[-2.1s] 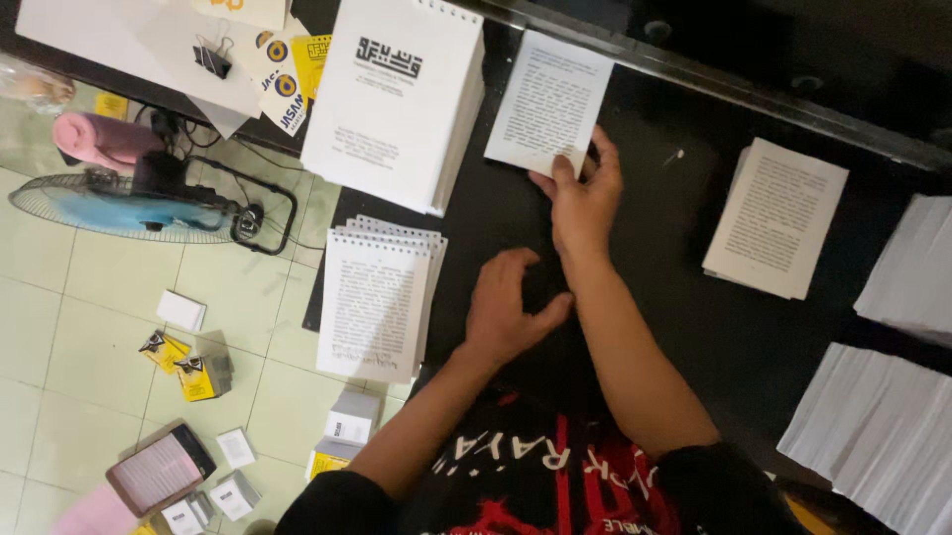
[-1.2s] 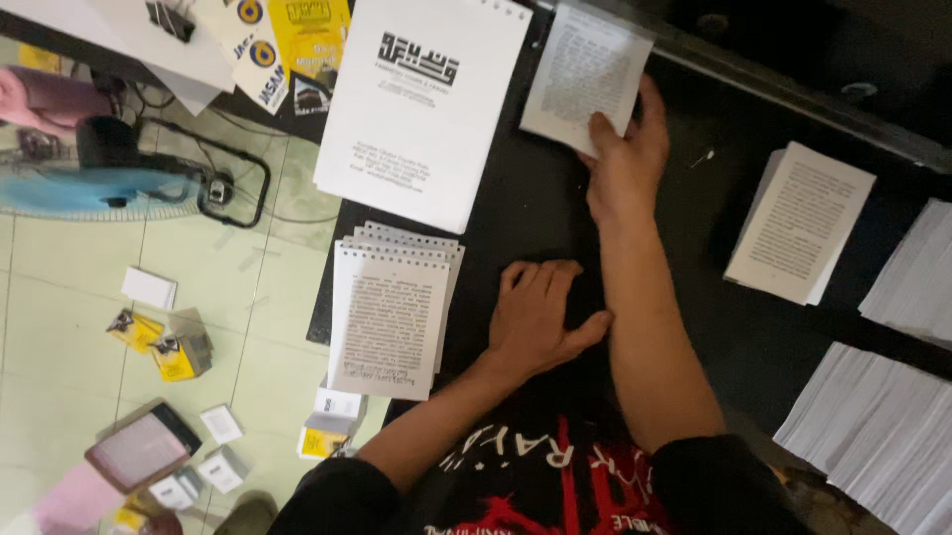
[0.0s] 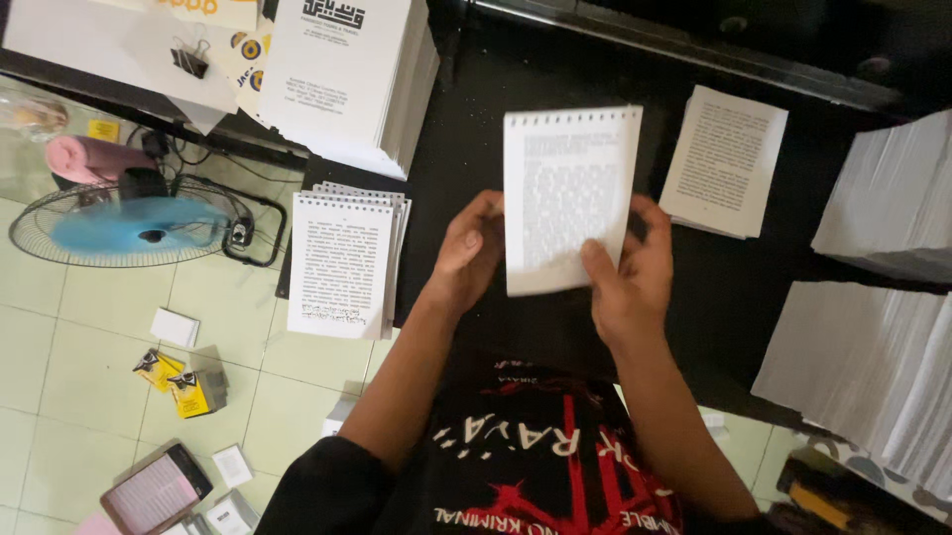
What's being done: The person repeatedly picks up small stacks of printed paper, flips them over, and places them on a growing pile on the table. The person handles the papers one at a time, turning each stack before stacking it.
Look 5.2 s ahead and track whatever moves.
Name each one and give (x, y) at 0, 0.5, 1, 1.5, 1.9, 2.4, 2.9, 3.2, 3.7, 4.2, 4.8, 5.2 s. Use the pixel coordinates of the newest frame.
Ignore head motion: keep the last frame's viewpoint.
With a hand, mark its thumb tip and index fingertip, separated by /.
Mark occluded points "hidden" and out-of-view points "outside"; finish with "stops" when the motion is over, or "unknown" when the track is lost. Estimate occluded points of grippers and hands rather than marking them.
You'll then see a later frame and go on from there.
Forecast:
small stack of printed pages: (570, 198) (382, 264) (341, 264) (333, 268) stops
small stack of printed pages: (724, 160) (724, 160) (724, 160) (703, 154) (641, 233) (621, 216) (525, 131) (497, 70) (505, 54) (509, 56) (506, 74) (531, 220)
left hand: (481, 245)/(522, 216) (462, 319)/(393, 269) (499, 265)/(443, 225) (685, 177)/(682, 152) (631, 246)/(642, 216) (624, 240)/(620, 224) (491, 186)/(472, 176) (505, 242)/(475, 205) (503, 230)/(467, 187) (501, 231)/(466, 189) (509, 239)/(466, 198) (485, 252)/(521, 213)
right hand: (596, 255)/(634, 213) (649, 275)/(666, 260) (754, 245)/(793, 228) (755, 232)/(797, 209) (667, 251)/(711, 202) (644, 258)/(678, 226) (553, 183)/(576, 142) (506, 118)/(539, 89) (507, 82)/(540, 50) (511, 87)/(539, 53) (517, 117)/(543, 82) (565, 272)/(599, 224)

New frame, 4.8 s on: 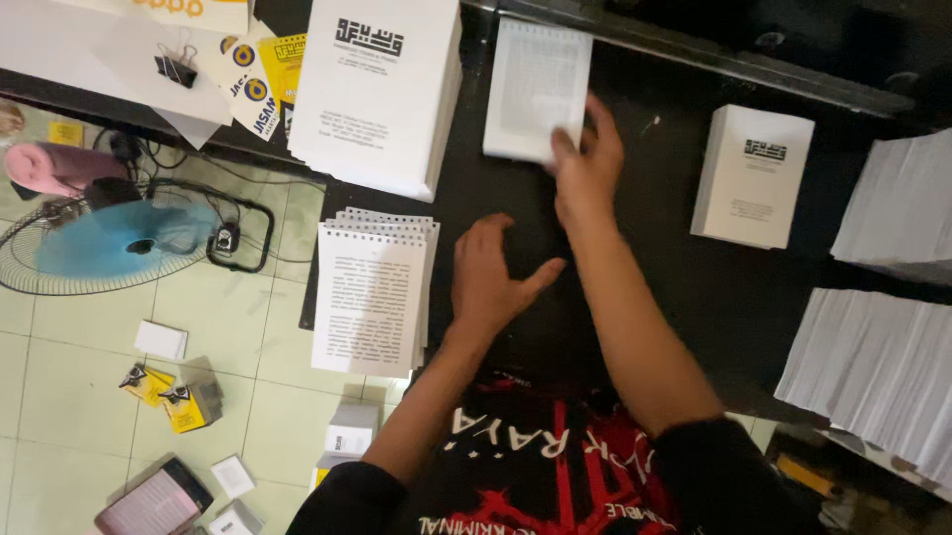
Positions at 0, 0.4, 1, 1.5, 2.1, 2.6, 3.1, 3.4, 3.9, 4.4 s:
small stack of printed pages: (538, 92) (579, 250) (383, 297) (374, 302) stops
small stack of pages with black logo: (759, 177) (759, 177) (759, 177) (759, 177) (715, 182) (662, 266) (593, 198) (550, 129) (534, 74) (535, 77)
left hand: (559, 271)/(511, 229) (550, 295)/(579, 250) (471, 322)/(390, 307) (753, 224)/(717, 190) (693, 204)/(699, 182) (685, 278)/(681, 251) (604, 235)/(592, 218) (540, 273)/(511, 258) (557, 286)/(518, 246) (557, 283)/(518, 249)
right hand: (559, 142)/(584, 105) (624, 308)/(655, 257) (774, 255)/(832, 238) (800, 245)/(838, 228) (802, 257)/(891, 228) (684, 272)/(701, 250) (648, 265)/(673, 220) (580, 185)/(605, 148) (547, 112)/(581, 82) (546, 116)/(574, 82)

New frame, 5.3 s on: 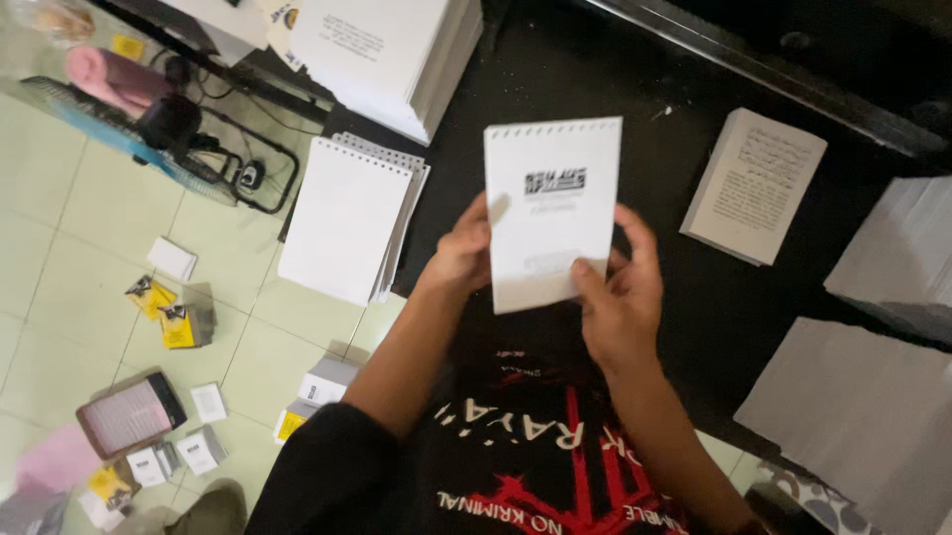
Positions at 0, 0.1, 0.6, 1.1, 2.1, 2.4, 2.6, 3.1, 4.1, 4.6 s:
small stack of pages with black logo: (552, 214) (539, 227) (339, 233) (348, 236) stops
small stack of printed pages: (759, 186) (759, 186) (759, 186) (759, 186) (636, 245) (646, 249) (629, 200) (564, 95) (554, 35) (554, 36)
left hand: (494, 249)/(534, 202) (492, 270)/(535, 219) (409, 263)/(334, 222) (710, 198)/(674, 160) (652, 241)/(672, 211) (660, 249)/(661, 235) (624, 233)/(627, 212) (523, 227)/(496, 195) (521, 221)/(497, 181) (528, 229)/(504, 192)
right hand: (585, 273)/(623, 223) (574, 287)/(609, 232) (763, 253)/(786, 236) (774, 244)/(809, 235) (658, 255)/(679, 228) (653, 254)/(677, 238) (652, 256)/(705, 218) (577, 146)/(613, 115) (545, 66)/(587, 31) (550, 73)/(588, 31)

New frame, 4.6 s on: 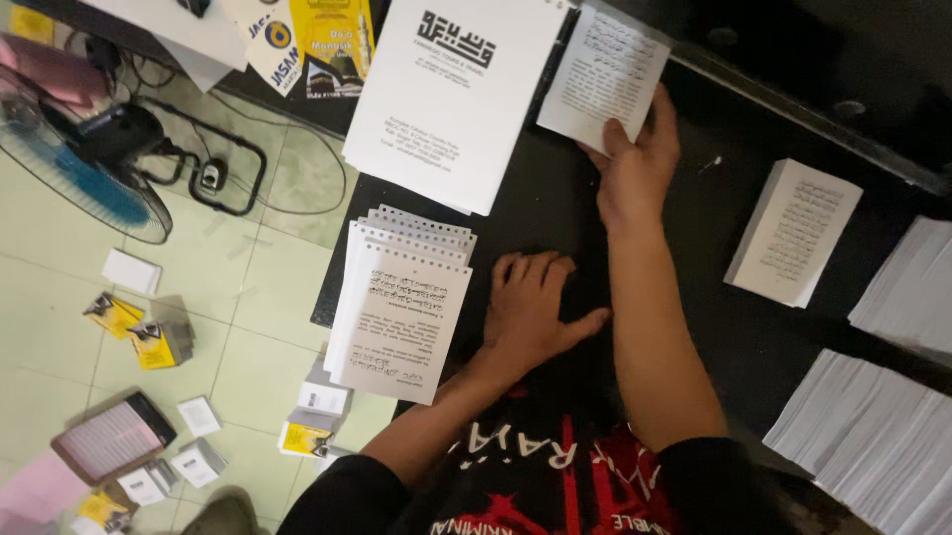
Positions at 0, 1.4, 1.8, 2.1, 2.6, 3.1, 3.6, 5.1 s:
small stack of printed pages: (604, 82) (478, 347) (397, 314) (406, 316) stops
small stack of pages with Arabic text: (799, 233) (799, 233) (799, 233) (799, 233) (786, 227) (701, 283) (708, 311) (608, 80)
left hand: (606, 320)/(572, 274) (567, 449)/(499, 410) (477, 354)/(390, 335) (711, 331)/(672, 278) (786, 250)/(785, 221) (723, 318)/(740, 297) (740, 347)/(749, 339) (602, 323)/(579, 282)
right hand: (610, 135)/(652, 90) (804, 323)/(818, 311) (792, 316)/(845, 306) (822, 313)/(844, 308) (839, 305)/(866, 291) (727, 331)/(777, 296) (725, 330)/(745, 322) (610, 137)/(645, 110)

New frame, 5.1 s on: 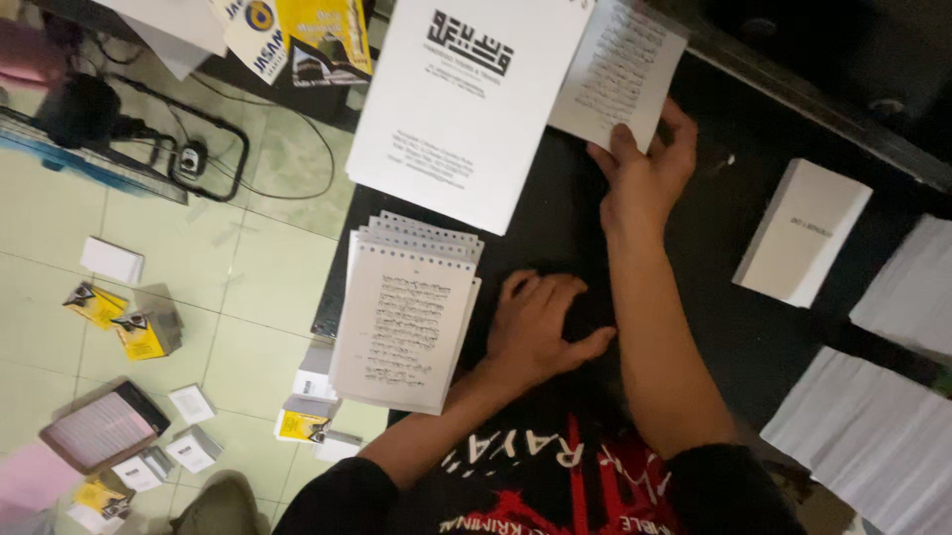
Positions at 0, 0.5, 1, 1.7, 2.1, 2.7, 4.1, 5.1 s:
small stack of pages with Arabic text: (619, 74) (623, 82) (638, 119) (711, 378) (632, 417) (409, 320) (394, 328) (394, 328)
small stack of pages titled DO'A RINGKAS: (808, 232) (808, 232) (808, 232) (808, 232) (808, 232) (808, 232) (691, 332) (638, 229)
left hand: (611, 339)/(587, 295) (611, 340)/(589, 301) (620, 355)/(589, 308) (712, 528)/(824, 466) outside/(655, 488) (487, 381)/(399, 337) (732, 366)/(746, 347) (643, 300)/(633, 268)
right hand: (622, 141)/(661, 113) (626, 142)/(664, 120) (642, 194)/(688, 169) (741, 459)/(794, 389) (729, 375)/(763, 335) (817, 323)/(868, 319) (733, 361)/(761, 340) (705, 342)/(740, 294)

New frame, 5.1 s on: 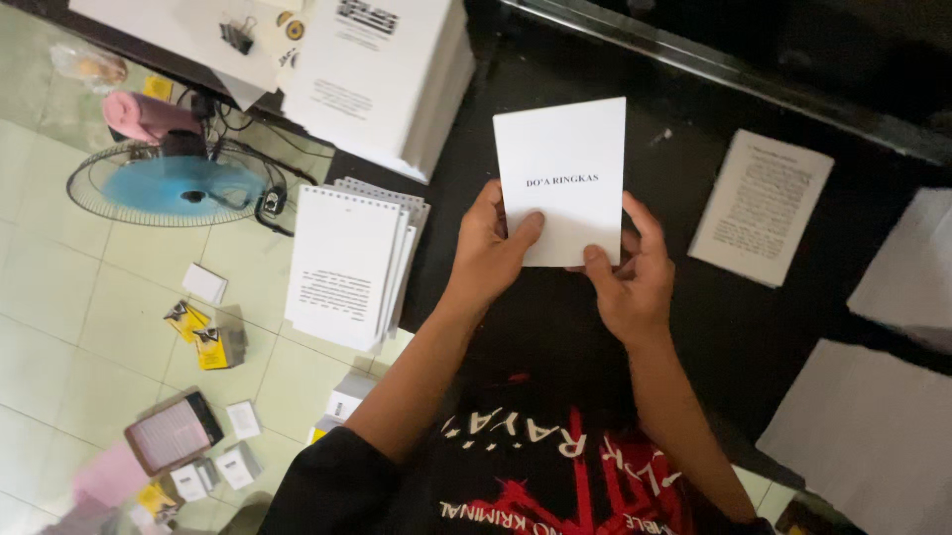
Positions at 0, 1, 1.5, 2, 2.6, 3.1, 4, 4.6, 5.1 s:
small stack of pages titled DO'A RINGKAS: (561, 183) (528, 52) (528, 57) (530, 70) (530, 264) (367, 264) (388, 277) stops
small stack of printed pages: (763, 207) (763, 207) (763, 207) (763, 207) (763, 207) (763, 207) (746, 201) (750, 205) (644, 267)
left hand: (540, 224)/(532, 198) (508, 264)/(487, 222) (508, 262)/(489, 225) (511, 267)/(492, 233) (485, 343)/(535, 268) (409, 300)/(342, 257) (738, 214)/(733, 191) (731, 218)/(737, 204) (638, 302)/(645, 265)
right hand: (600, 263)/(631, 216) (538, 109)/(575, 80) (538, 109)/(578, 83) (538, 130)/(576, 97) (568, 328)/(608, 269) (796, 292)/(827, 277) (770, 282)/(815, 269) (776, 286)/(818, 272) (666, 324)/(690, 296)

